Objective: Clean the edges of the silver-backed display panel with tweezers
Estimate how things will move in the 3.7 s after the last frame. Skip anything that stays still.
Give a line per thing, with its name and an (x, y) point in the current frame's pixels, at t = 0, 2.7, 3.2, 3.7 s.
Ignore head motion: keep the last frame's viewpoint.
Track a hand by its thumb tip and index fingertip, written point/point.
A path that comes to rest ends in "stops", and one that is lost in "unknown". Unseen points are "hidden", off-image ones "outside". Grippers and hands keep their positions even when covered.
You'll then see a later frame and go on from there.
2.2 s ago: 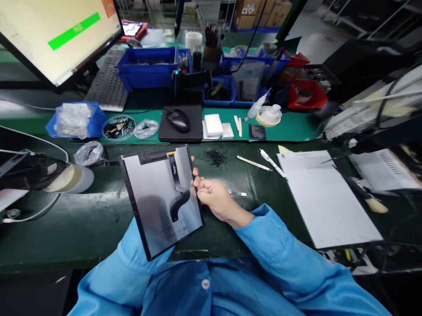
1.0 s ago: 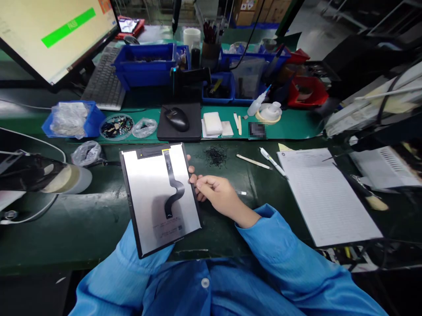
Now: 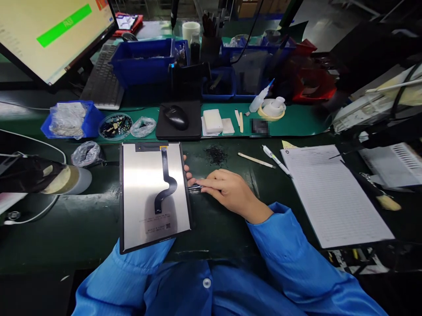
right hand: (203, 187)/(195, 185) (201, 195)/(195, 193) (200, 195)/(196, 195) (201, 195)/(197, 196)

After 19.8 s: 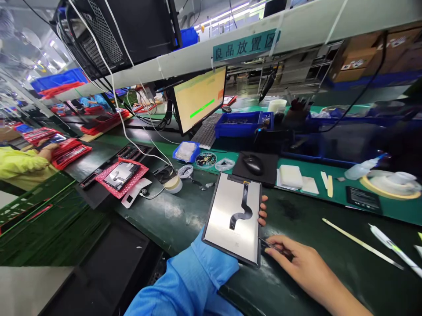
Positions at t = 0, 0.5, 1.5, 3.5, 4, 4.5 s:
metal tweezers: (276, 248) (274, 248) (272, 247) (267, 245) (269, 244) (272, 243)

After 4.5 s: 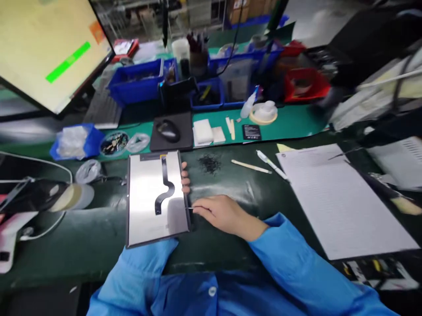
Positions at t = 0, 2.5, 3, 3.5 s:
silver-backed display panel: (157, 198) (157, 211) (154, 211) (154, 198)
left hand: (172, 165)/(182, 164) (170, 182)/(169, 178) (168, 184)/(170, 176) (170, 166)/(180, 165)

